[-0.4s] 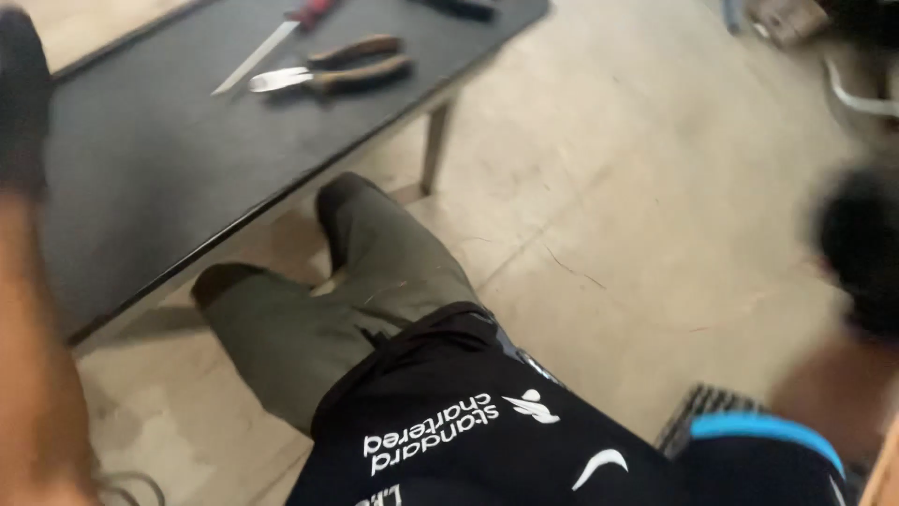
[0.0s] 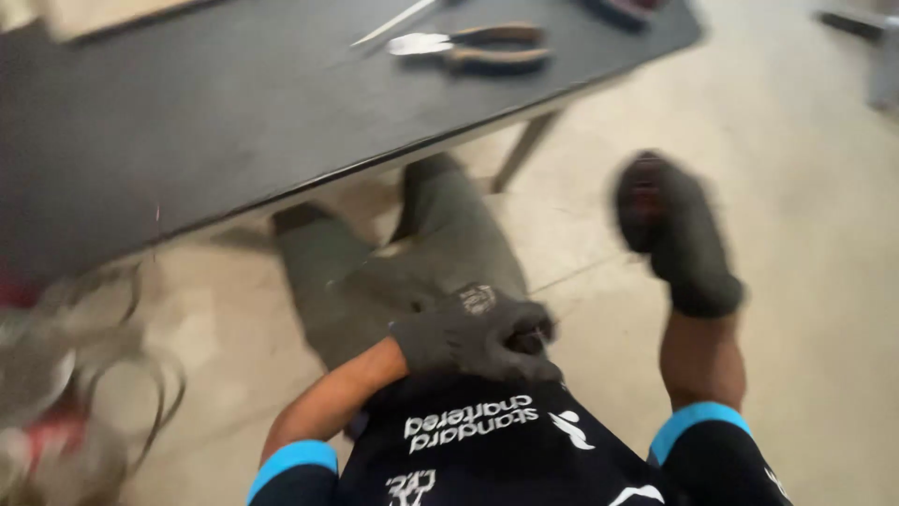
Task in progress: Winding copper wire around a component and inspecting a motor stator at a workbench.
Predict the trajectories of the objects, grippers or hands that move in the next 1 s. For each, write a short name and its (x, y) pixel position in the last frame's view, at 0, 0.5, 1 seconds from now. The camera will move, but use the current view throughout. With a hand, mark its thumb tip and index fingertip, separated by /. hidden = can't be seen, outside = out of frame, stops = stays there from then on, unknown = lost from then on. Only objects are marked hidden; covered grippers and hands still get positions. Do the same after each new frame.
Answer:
copper-wound motor stator: (643, 201) (610, 247) (578, 290)
left hand: (548, 373)/(557, 311) (320, 244)/(302, 258) (414, 288)/(400, 218)
right hand: (589, 167)/(574, 185) (681, 223)/(662, 239) (626, 252)/(579, 207)

